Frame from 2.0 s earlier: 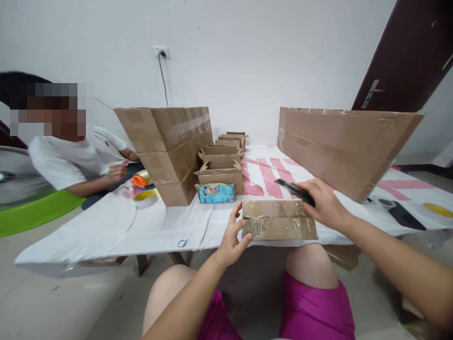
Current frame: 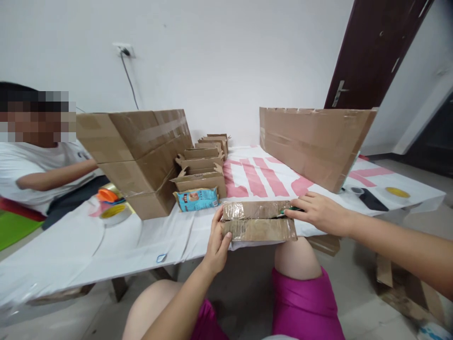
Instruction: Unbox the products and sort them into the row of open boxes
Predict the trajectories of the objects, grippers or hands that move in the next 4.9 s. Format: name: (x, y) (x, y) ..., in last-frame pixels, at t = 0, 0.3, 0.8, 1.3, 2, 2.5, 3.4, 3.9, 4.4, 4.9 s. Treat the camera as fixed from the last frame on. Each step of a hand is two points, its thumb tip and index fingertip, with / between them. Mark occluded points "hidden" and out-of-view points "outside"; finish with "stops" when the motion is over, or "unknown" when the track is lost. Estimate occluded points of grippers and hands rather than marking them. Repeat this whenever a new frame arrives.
small cardboard box with torn taped flaps: (258, 222) (259, 221) (259, 226) (265, 230) (262, 220) (262, 230) stops
green and black utility knife: (289, 211) (281, 207) (270, 215) (278, 221) (289, 207) (295, 210) (303, 221) stops
left hand: (230, 232)/(234, 219) (230, 232)/(235, 219) (230, 234)/(236, 224) (234, 234)/(240, 228) (230, 230)/(233, 225) (229, 239)/(231, 238) (231, 237)/(235, 227) (230, 236)/(233, 227) (231, 235)/(234, 226) (230, 234)/(234, 223)
right hand: (299, 211)/(286, 212) (298, 205)/(281, 206) (281, 216)/(269, 216) (291, 224)/(277, 221) (308, 210)/(291, 204) (298, 216)/(292, 206) (265, 207)/(257, 204) (266, 209)/(262, 212) (269, 211)/(265, 214) (266, 213)/(258, 209)

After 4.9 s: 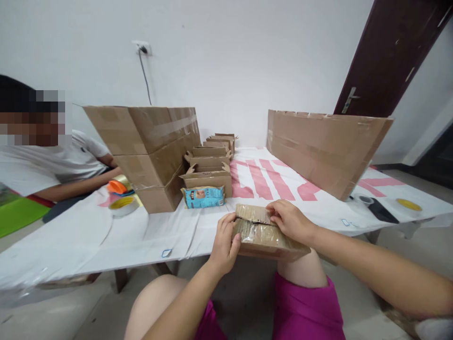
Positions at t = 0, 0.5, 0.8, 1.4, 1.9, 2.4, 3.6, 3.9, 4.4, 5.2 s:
small cardboard box with torn taped flaps: (270, 233) (270, 234) (270, 234) (270, 231) (270, 231) (269, 231) (262, 222) (263, 223) (263, 223) (259, 224)
left hand: (238, 234)/(242, 224) (238, 235)/(242, 225) (239, 235)/(242, 226) (238, 233)/(241, 224) (239, 233)/(242, 224) (240, 234)/(243, 224) (239, 229)/(238, 216) (240, 229)/(238, 217) (238, 225)/(242, 218) (239, 225)/(242, 218)
right hand: (274, 216)/(267, 211) (278, 212)/(274, 215) (276, 213)/(272, 215) (267, 209)/(269, 205) (270, 216)/(267, 212) (254, 218)/(257, 212) (334, 230)/(337, 232) (336, 229)/(337, 228) (336, 227)/(336, 219) (275, 216)/(272, 216)

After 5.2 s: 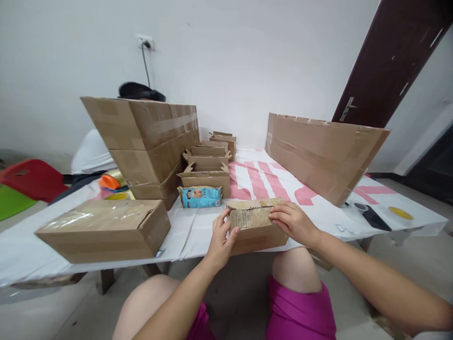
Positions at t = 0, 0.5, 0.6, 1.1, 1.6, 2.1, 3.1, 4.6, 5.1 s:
left hand: (237, 227)/(240, 220) (237, 228)/(241, 224) (237, 228)/(241, 224) (237, 228)/(240, 225) (238, 229)/(242, 225) (238, 229)/(241, 225) (238, 230)/(242, 225) (238, 229)/(241, 231) (231, 230)/(241, 227)
right hand: (274, 219)/(270, 219) (271, 213)/(271, 218) (272, 213)/(270, 216) (271, 216)/(268, 218) (264, 208)/(260, 208) (267, 207)/(264, 211) (266, 206)/(261, 209) (272, 208)/(266, 207) (275, 244)/(283, 250)

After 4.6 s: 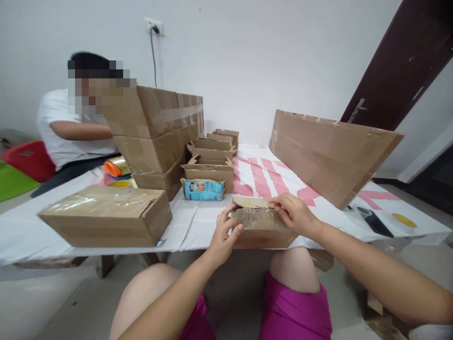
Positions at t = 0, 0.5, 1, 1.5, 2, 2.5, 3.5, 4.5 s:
small cardboard box with torn taped flaps: (263, 224) (264, 227) (267, 224) (266, 221) (216, 197) (215, 203) stops
yellow snack box: hidden (260, 222) (260, 217) (263, 209) (281, 186) (267, 215) (283, 176) (219, 222)
left hand: (241, 225)/(244, 227) (234, 225)/(244, 223) (243, 229)/(244, 227) (239, 227)/(240, 228) (194, 205)/(197, 201) (227, 235)/(236, 230) (274, 194)/(270, 178) (222, 245)/(228, 232)
right hand: (277, 206)/(271, 205) (279, 243)/(286, 249) (276, 217)/(268, 216) (274, 213)/(269, 201) (301, 191)/(299, 179) (277, 222)/(292, 205) (296, 184)/(295, 177) (245, 235)/(241, 223)

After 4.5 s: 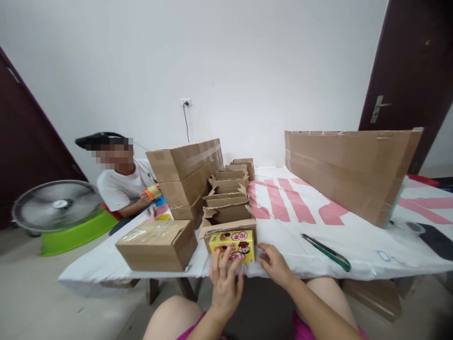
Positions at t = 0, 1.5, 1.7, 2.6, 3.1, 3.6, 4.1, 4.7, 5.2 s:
small cardboard box with torn taped flaps: (228, 230) (228, 210) (227, 208) (227, 202) stops
green and black utility knife: (327, 252) (327, 252) (327, 252) (327, 252) (327, 252) (327, 252) (327, 252) (327, 252) (316, 248)
yellow snack box: (232, 246) (230, 220) (230, 218) (229, 211) stops
small cardboard box sealed with glossy tape: (157, 246) (157, 246) (157, 246) (157, 246) (163, 246) (219, 246) (265, 243) stops
left hand: (235, 270)/(240, 257) (232, 228)/(224, 223) (232, 225)/(224, 221) (235, 232)/(232, 227) (147, 224)/(141, 223) (197, 226)/(193, 233) (233, 233)/(233, 237) (234, 243)/(231, 232) (234, 248)/(233, 234)
right hand: (260, 261)/(256, 247) (260, 263)/(256, 263) (259, 264)/(256, 264) (259, 262)/(257, 264) (259, 263)/(257, 265) (266, 254)/(262, 249) (299, 240)/(290, 232) (293, 241)/(289, 233) (320, 252)/(317, 245)

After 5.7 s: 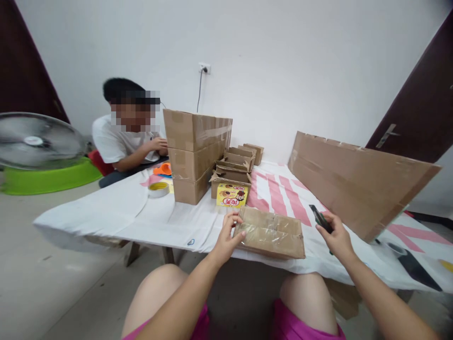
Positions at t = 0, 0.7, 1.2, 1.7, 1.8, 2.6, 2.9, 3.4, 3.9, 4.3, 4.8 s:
green and black utility knife: (321, 222) (288, 226) (290, 230) (284, 233) (286, 233) (286, 234) (287, 234) (295, 236) (287, 233) (320, 238) (323, 232)
small cardboard box sealed with glossy tape: (270, 233) (275, 242) (275, 241) (274, 242) (273, 242) (274, 242) (276, 243) (276, 242) stops
left hand: (245, 232)/(242, 224) (248, 234)/(245, 233) (248, 232)/(246, 232) (248, 232)/(246, 232) (248, 232)/(246, 232) (249, 232)/(247, 233) (250, 233)/(249, 234) (251, 231)/(249, 233) stops
right hand: (318, 224)/(321, 214) (275, 233)/(266, 231) (302, 233)/(289, 228) (290, 238)/(280, 231) (293, 238)/(283, 231) (295, 239)/(284, 233) (294, 238)/(283, 232) (305, 238)/(293, 233) (293, 236)/(283, 230) (307, 247)/(298, 244) (326, 239)/(322, 225)

